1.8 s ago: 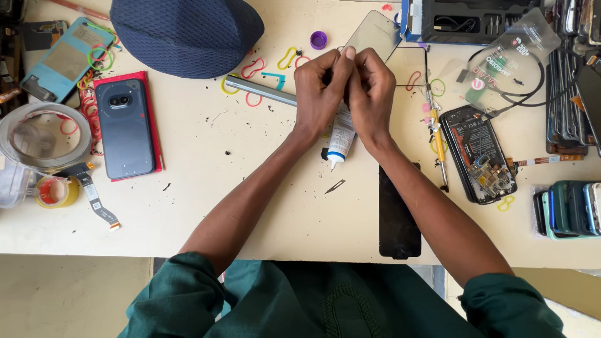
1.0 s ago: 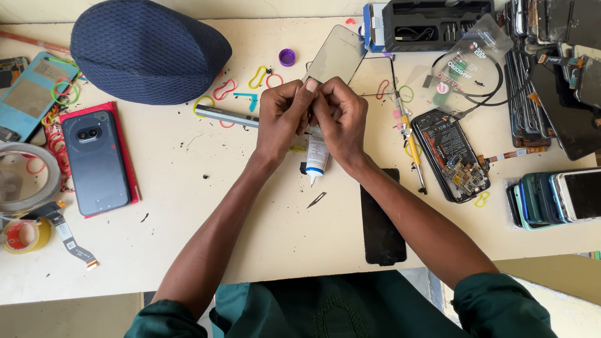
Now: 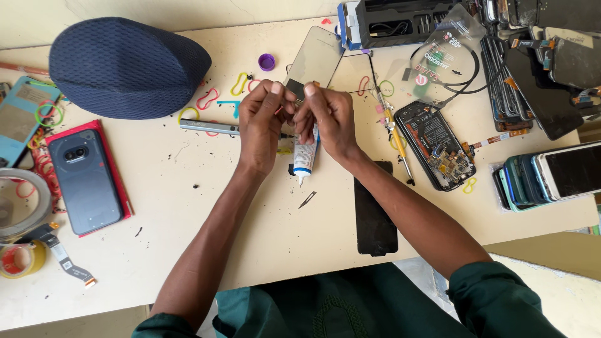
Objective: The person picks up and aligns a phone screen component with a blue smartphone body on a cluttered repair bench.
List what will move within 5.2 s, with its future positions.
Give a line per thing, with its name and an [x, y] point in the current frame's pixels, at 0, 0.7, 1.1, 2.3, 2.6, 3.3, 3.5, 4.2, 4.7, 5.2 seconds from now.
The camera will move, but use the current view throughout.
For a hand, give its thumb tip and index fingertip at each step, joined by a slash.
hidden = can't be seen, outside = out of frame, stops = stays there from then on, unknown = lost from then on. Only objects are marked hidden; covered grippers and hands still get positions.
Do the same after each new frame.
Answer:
white-framed smartphone: [571, 171] [571, 171] outside outside [576, 116] [485, 117] [446, 108] [410, 114] [411, 108] [412, 103]
phone in dark textured case: hidden hidden hidden outside outside outside [586, 121] [511, 116] [563, 134] [563, 134]
left hand: [275, 86]/[289, 101] [359, 55]/[363, 83] outside outside [541, 151]/[558, 101] [445, 130]/[484, 93] [425, 132]/[460, 101] [409, 113]/[481, 63] [561, 102]/outside [568, 169]/outside
right hand: [313, 88]/[304, 122] [367, 77]/[363, 109] outside outside [584, 226]/outside [550, 172]/[585, 107] [496, 155]/[528, 95] [447, 152]/[470, 93] [561, 141]/[589, 104] outside

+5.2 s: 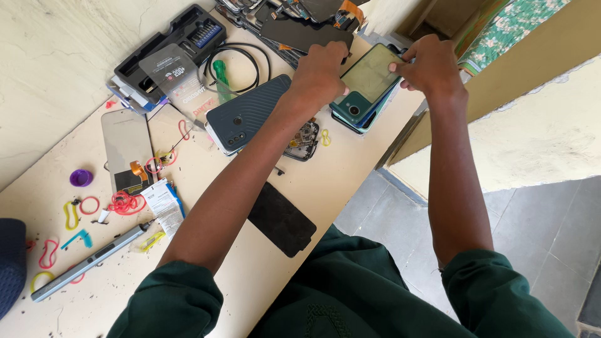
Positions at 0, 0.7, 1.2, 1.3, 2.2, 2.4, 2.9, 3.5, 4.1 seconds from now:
phone in green translucent case: [368, 83] [364, 83] [321, 75] [303, 83] [268, 101] [205, 122] stops
blue-purple smartphone with tape label: hidden [343, 112] [343, 112] [343, 112] [347, 94] [354, 88] [350, 85] [131, 184] outside
left hand: [348, 91]/[343, 55] [339, 91]/[336, 58] [310, 59]/[302, 74] [296, 64]/[282, 77] [277, 76]/[259, 60] [322, 90]/[309, 75] [341, 108]/[334, 86] [167, 147]/[177, 150] outside
right hand: [392, 69]/[406, 64] [396, 65]/[410, 57] [358, 44]/[364, 38] [351, 48]/[361, 43] [369, 86]/[374, 46] [374, 78]/[381, 41] [372, 73]/[376, 41] [222, 114]/[216, 95] [18, 239]/[27, 229]

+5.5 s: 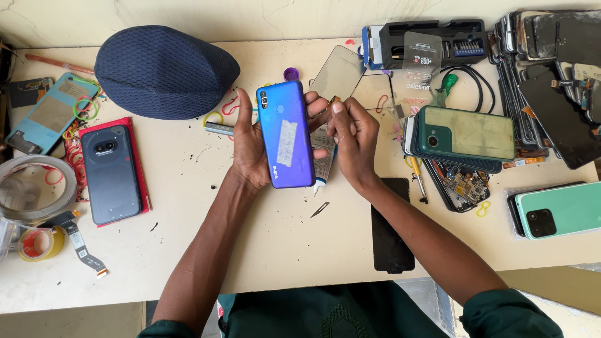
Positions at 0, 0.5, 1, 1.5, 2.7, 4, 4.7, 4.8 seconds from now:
blue-purple smartphone with tape label: [285, 134] [290, 133] [301, 134] [300, 134] [302, 132] [313, 137] [301, 129] [292, 123]
left hand: [235, 91]/[312, 93] [245, 91]/[317, 92] [261, 93]/[323, 94] [260, 90]/[324, 91] [267, 92]/[322, 89] [291, 108]/[319, 92] [270, 112]/[288, 73] [256, 113]/[268, 66]
right hand: [338, 104]/[335, 126] [336, 106]/[332, 126] [339, 102]/[335, 124] [338, 101]/[337, 125] [334, 108]/[328, 125] [326, 110]/[328, 118] [306, 128]/[315, 106] [320, 110]/[321, 101]

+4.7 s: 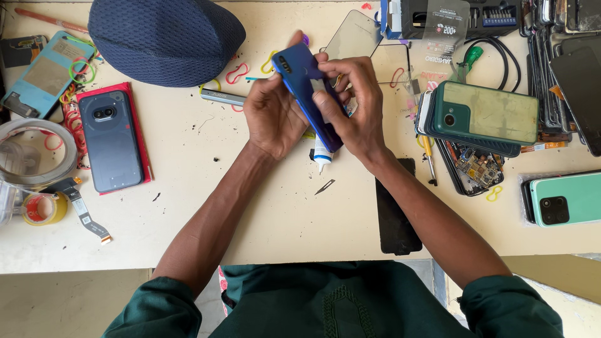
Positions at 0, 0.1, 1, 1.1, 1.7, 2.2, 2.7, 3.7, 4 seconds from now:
blue-purple smartphone with tape label: [310, 97] [301, 91] [312, 138] [313, 134] [312, 128] [311, 121] [313, 118] [133, 132] outside
left hand: [276, 77]/[298, 34] [261, 78]/[275, 24] [330, 129]/[349, 106] [330, 125]/[346, 97] [321, 115]/[344, 79] [314, 88]/[345, 101] [316, 89]/[345, 80] [146, 108]/[189, 98] outside
right hand: [316, 96]/[326, 71] [331, 75]/[334, 66] [318, 104]/[319, 86] [318, 94]/[321, 79] [324, 75]/[322, 65] [323, 78]/[321, 63] [326, 78]/[328, 57] [198, 120]/[183, 90] [5, 213]/outside

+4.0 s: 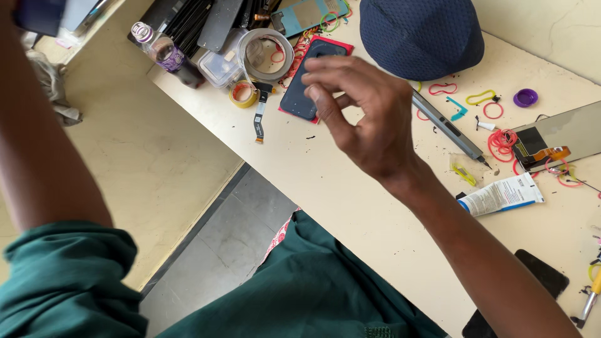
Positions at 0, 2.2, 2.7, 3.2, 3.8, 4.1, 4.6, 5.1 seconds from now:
blue-purple smartphone with tape label: [39, 15] hidden hidden [200, 87] [493, 173] [491, 171] [491, 165] [488, 166]
black and white logo card: hidden hidden hidden [252, 26] outside [593, 136] [594, 131] outside
right hand: [314, 87]/[309, 76] [355, 122]/[351, 122] [362, 122]/[358, 122] [422, 124]/[415, 111] outside/[592, 173] [564, 148]/[570, 145] [560, 142]/[571, 141] [574, 146]/[583, 142]

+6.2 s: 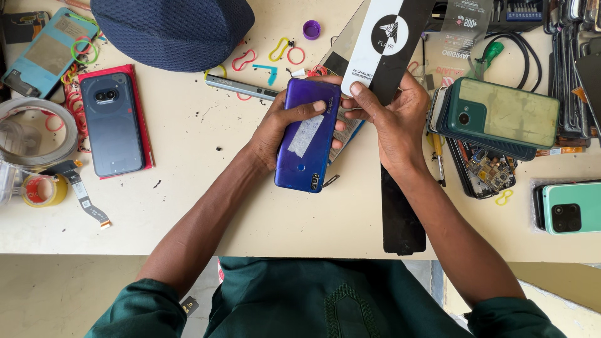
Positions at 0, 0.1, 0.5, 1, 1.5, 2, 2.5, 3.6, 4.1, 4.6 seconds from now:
blue-purple smartphone with tape label: [307, 135] [307, 135] [309, 136] [310, 136] [310, 138] [309, 138] [312, 142] stops
black and white logo card: [389, 36] [388, 36] [385, 43] [393, 53] [389, 57] [385, 60] [393, 50] [395, 63] stops
left hand: [323, 108]/[334, 85] [323, 109]/[335, 83] [327, 108]/[337, 82] [326, 103]/[339, 84] [326, 105]/[337, 86] [323, 102]/[335, 81] [333, 113]/[344, 94] [330, 108]/[342, 100] [328, 108]/[342, 96] [327, 104]/[342, 92]
right hand: [355, 87]/[361, 78] [354, 87]/[361, 79] [349, 93]/[356, 87] [348, 97]/[350, 93] [344, 101]/[348, 100] [341, 105]/[346, 105] [350, 94]/[354, 96] [348, 104]/[353, 103] [346, 108]/[351, 103] [346, 108]/[351, 98]

